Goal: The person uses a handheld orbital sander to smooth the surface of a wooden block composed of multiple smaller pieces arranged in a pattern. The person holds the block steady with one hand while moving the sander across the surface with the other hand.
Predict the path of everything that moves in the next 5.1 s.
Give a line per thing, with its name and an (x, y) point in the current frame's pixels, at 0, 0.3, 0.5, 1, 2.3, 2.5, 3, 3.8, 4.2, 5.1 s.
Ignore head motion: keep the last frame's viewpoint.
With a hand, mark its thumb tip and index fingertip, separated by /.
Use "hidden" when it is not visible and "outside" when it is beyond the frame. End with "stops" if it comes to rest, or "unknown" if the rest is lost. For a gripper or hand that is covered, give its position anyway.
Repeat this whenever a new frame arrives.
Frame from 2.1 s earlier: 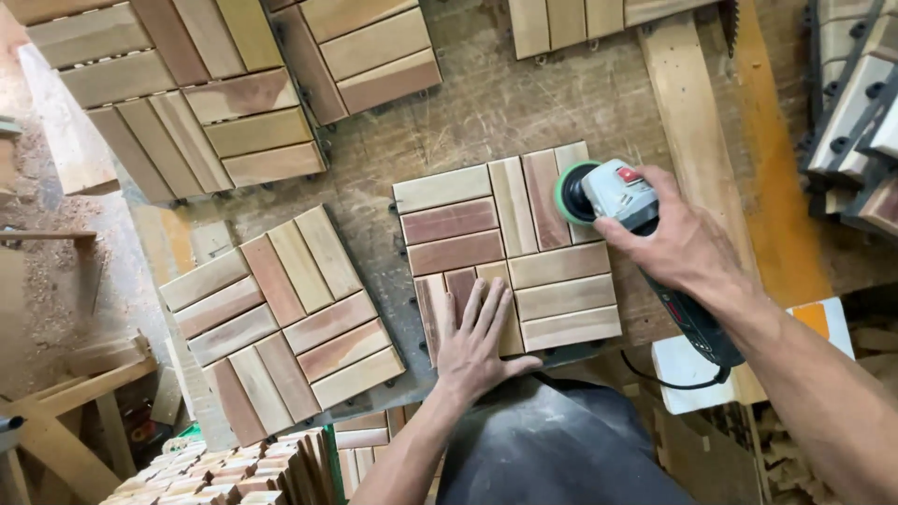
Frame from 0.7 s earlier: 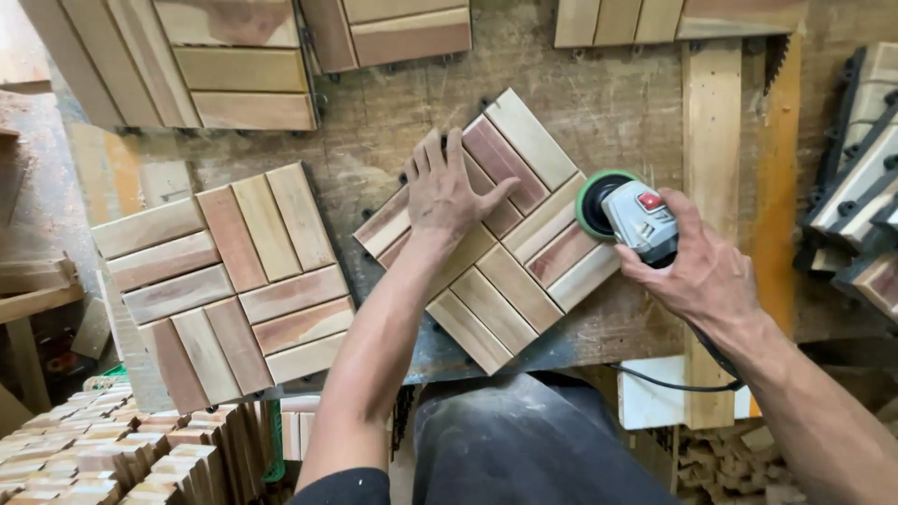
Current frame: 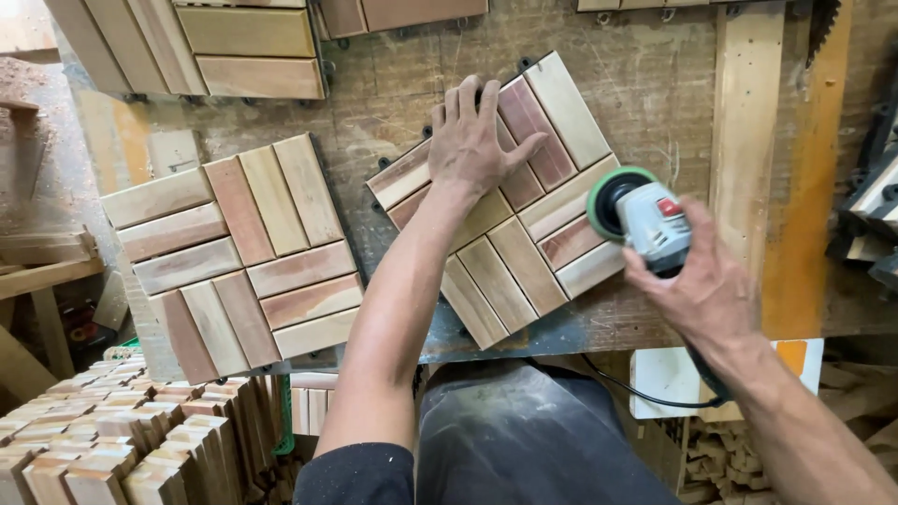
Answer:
handheld sander with green pad: (659, 236) (618, 257) (677, 218) (661, 198) (607, 250) (611, 261) (575, 257) (679, 261) (638, 315) (667, 266)
square wooden slat deck tile: (514, 213) (513, 214) (515, 211) (526, 202) stops
left hand: (544, 137)/(495, 85) (542, 138)/(499, 82) (546, 123)/(510, 75) (548, 105)/(545, 64) (585, 144)/(614, 96) (607, 145)/(637, 111) (622, 126)/(614, 111) (615, 148)/(629, 88) (560, 240)/(577, 194) (540, 296)/(501, 215)
right hand: (632, 254)/(682, 203) (594, 291)/(638, 225) (645, 239)/(696, 191) (626, 202)/(684, 142) (584, 266)/(621, 204) (583, 280)/(626, 222) (541, 277)/(581, 217) (640, 272)/(703, 223) (602, 337)/(653, 284) (635, 281)/(688, 224)

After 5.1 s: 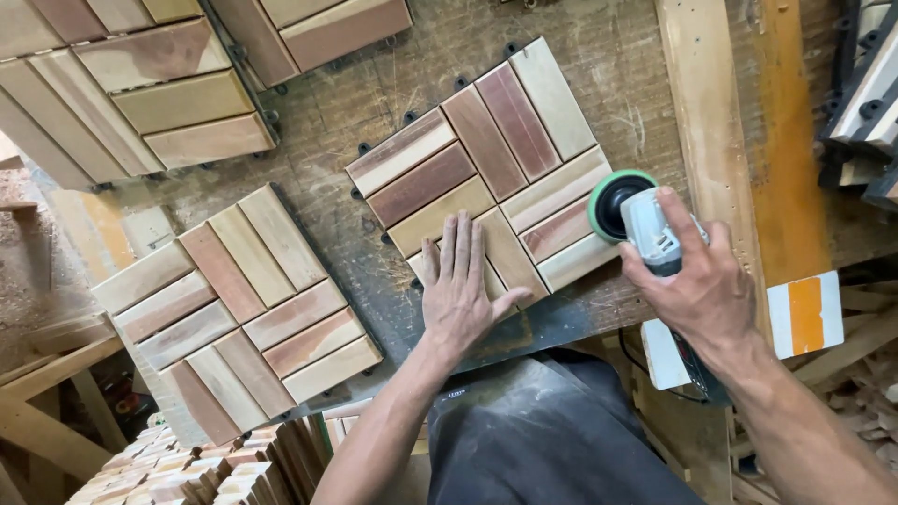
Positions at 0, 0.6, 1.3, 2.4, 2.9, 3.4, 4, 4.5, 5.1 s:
handheld sander with green pad: (654, 238) (639, 175) (566, 88) (573, 194) (594, 103) (473, 108) (400, 158) (384, 165) (403, 166)
square wooden slat deck tile: (495, 203) (495, 203) (495, 200) (489, 201) (497, 200) (492, 203) (477, 204) (464, 203) (456, 207)
left hand: (535, 294)/(478, 223) (478, 164)/(443, 119) (467, 88)/(464, 84) (462, 108)/(465, 73) (528, 172)/(488, 114) (442, 184)/(380, 150) (447, 231)/(366, 215) (415, 245)/(351, 230) (407, 253)/(348, 229)
right hand: (625, 260)/(666, 192) (608, 187)/(655, 118) (533, 104)/(572, 27) (550, 223)/(570, 152) (564, 114)/(598, 43) (451, 130)/(460, 55) (388, 188)/(380, 111) (372, 194)/(369, 116) (387, 196)/(390, 120)

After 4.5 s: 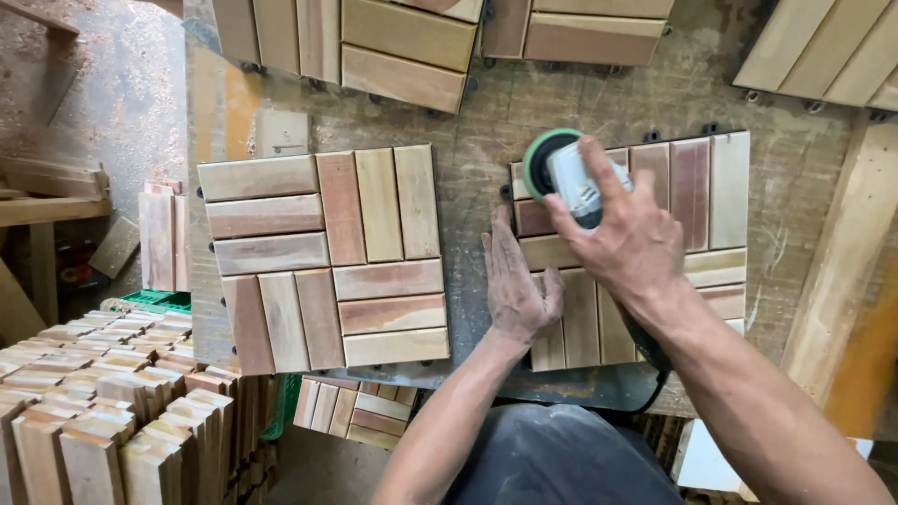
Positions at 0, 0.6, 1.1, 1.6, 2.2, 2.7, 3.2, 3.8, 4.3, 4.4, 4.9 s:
handheld sander with green pad: (578, 185) (591, 193) (667, 227) (600, 222) (576, 222) (555, 236) (591, 192) (632, 192) (778, 200) (749, 179) (545, 168)
left hand: (549, 267)/(502, 228) (551, 274)/(502, 227) (531, 167)/(524, 138) (535, 185)/(534, 136) (531, 119)/(528, 134) (525, 99)/(522, 147) (520, 99)/(533, 124) (527, 136)/(538, 135) (633, 241)/(598, 169) (636, 266)/(604, 193) (619, 365)/(606, 305)
right hand: (550, 206)/(587, 135) (562, 214)/(598, 146) (637, 244)/(687, 179) (574, 235)/(611, 176) (547, 245)/(591, 177) (527, 266)/(560, 191) (560, 217)/(604, 144) (601, 215)/(652, 144) (748, 184)/(814, 144) (719, 167)/(782, 126) (520, 188)/(546, 124)

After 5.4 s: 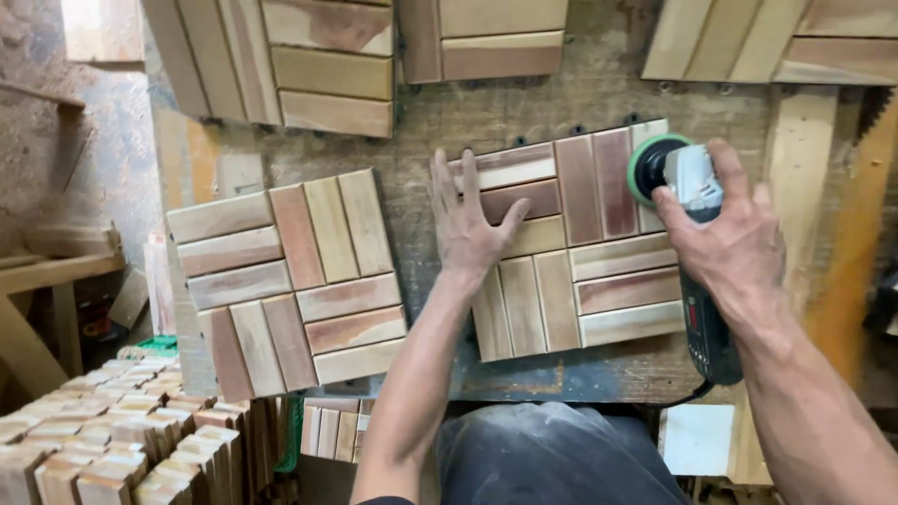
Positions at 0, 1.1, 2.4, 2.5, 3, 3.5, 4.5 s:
handheld sander with green pad: (696, 194) (620, 202) (742, 212) (789, 224) (689, 193) (607, 237) (723, 288)
square wooden slat deck tile: (567, 247) (662, 263) (680, 275) (678, 276) (684, 274) (672, 273) (675, 276)
left hand: (526, 203)/(467, 153) (524, 218)/(511, 178) (612, 278)/(595, 224) (624, 247)/(603, 188) (594, 249)/(564, 190) (530, 225)/(530, 181) (578, 203)/(573, 154)
right hand: (663, 192)/(715, 142) (584, 221)/(643, 159) (712, 219)/(772, 171) (757, 215)/(823, 178) (658, 204)/(712, 151) (582, 260)/(619, 202) (693, 292)/(754, 251)

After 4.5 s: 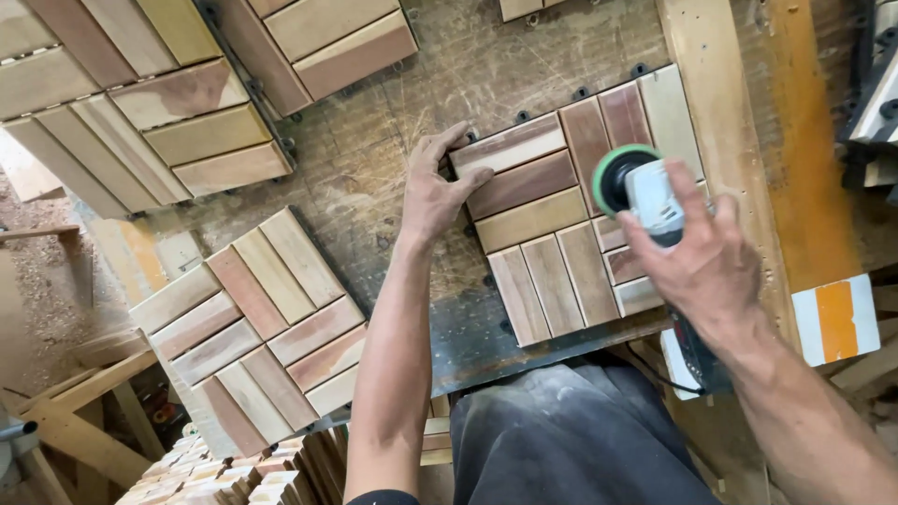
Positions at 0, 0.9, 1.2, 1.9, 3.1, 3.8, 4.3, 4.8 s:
handheld sander with green pad: (657, 208) (613, 230) (633, 252) (592, 227) (560, 352) (570, 343) (590, 311) (656, 260)
square wooden slat deck tile: (589, 217) (587, 217) (596, 218) (584, 222) (568, 233) (569, 231) (584, 224) (594, 220)
left hand: (490, 171)/(469, 124) (490, 173)/(471, 128) (516, 185)/(488, 134) (504, 178)/(484, 137) (478, 174)/(478, 141) (463, 163)/(476, 140) (492, 174)/(476, 136) (492, 173)/(478, 134)
right hand: (627, 223)/(677, 158) (587, 261)/(616, 184) (610, 283)/(626, 211) (571, 265)/(577, 189) (557, 387)/(528, 336) (561, 379)/(535, 326) (573, 343)/(571, 284) (630, 288)/(657, 219)

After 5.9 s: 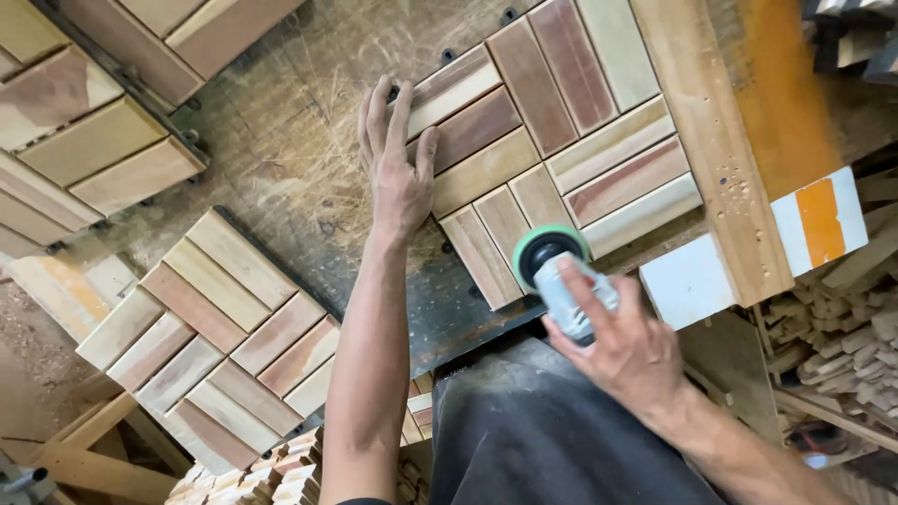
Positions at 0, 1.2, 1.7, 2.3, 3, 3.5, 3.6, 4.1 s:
handheld sander with green pad: (572, 297) (642, 218) (611, 196) (651, 141) (644, 72) outside outside (585, 134)
left hand: (432, 131)/(409, 88) (520, 164)/(482, 112) (512, 163)/(475, 113) (505, 159)/(477, 112) (507, 158)/(477, 115) (501, 154)/(477, 114) (502, 155)/(476, 114) (496, 157)/(460, 117)
right hand: (545, 332)/(569, 271) (608, 259)/(646, 180) (574, 236)/(611, 154) (616, 179)/(659, 86) (607, 99)/(643, 7) (535, 1)/outside outside (558, 175)/(576, 83)

